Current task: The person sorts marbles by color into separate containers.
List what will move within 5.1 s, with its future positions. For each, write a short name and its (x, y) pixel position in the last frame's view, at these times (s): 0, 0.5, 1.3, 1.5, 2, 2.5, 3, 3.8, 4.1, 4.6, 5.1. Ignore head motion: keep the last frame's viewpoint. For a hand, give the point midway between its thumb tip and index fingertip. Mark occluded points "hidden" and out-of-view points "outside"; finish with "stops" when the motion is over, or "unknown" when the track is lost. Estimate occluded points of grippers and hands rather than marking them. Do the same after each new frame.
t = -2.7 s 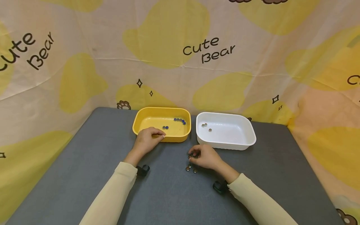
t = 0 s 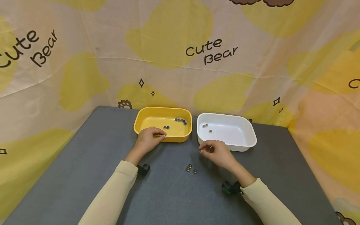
orange-red glass marble: (200, 151) (207, 143) (216, 135) (217, 133) (218, 133) (218, 132) (217, 131) (216, 132) (210, 131) stops
right hand: (199, 151) (205, 144) (215, 136) (216, 135) (217, 133) (217, 133) (217, 133) (216, 132) (215, 131) (215, 131) (216, 136)

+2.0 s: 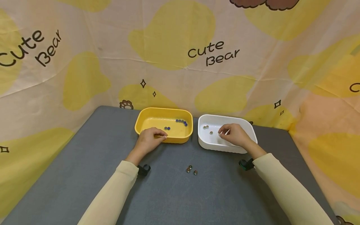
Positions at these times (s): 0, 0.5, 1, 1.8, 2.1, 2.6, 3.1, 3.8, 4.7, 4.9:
orange-red glass marble: (219, 134) (219, 133) (218, 133) (218, 133) (211, 132) stops
right hand: (218, 135) (218, 134) (217, 135) (217, 134) (216, 132) (216, 132) (216, 137) (208, 150) (195, 168) (194, 170)

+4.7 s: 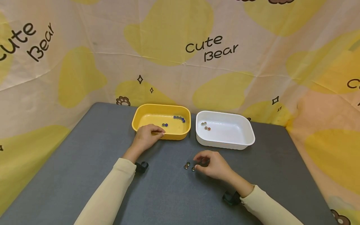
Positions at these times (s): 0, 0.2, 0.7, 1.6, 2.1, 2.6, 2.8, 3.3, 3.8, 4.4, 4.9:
amber glass marble: (193, 169) (193, 169) (193, 169) (193, 168) (194, 168) (194, 168) (194, 167) (199, 160) (206, 147) (214, 132) (215, 129)
right hand: (193, 165) (192, 167) (191, 169) (191, 170) (191, 170) (192, 169) (192, 168) (196, 161) (203, 149) (212, 134) (213, 130)

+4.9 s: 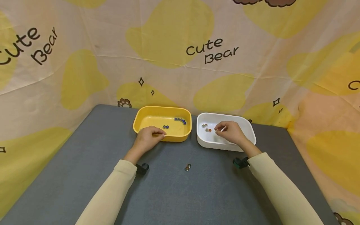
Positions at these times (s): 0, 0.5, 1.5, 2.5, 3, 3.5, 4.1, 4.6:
amber glass marble: (215, 131) (218, 128) (220, 130) (206, 128) stops
right hand: (214, 131) (215, 129) (215, 131) (215, 130) (215, 131) (215, 136) (206, 145) (195, 155)

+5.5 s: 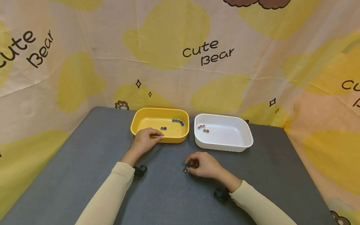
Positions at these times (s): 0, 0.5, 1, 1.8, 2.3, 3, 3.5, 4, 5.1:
yellowish glass marble: (187, 167) (187, 167) (187, 166) (193, 154) (207, 135) (214, 132) stops
right hand: (185, 168) (185, 168) (186, 167) (191, 154) (205, 137) (213, 132) stops

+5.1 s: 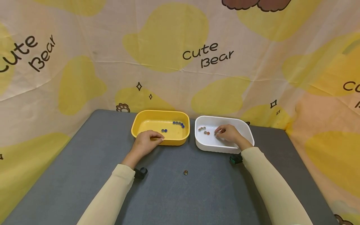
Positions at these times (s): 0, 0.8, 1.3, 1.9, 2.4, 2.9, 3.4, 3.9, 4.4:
yellowish glass marble: (216, 136) (202, 133) stops
right hand: (214, 135) (216, 133) (215, 136) (205, 145) (195, 155) (186, 165) (183, 172) stops

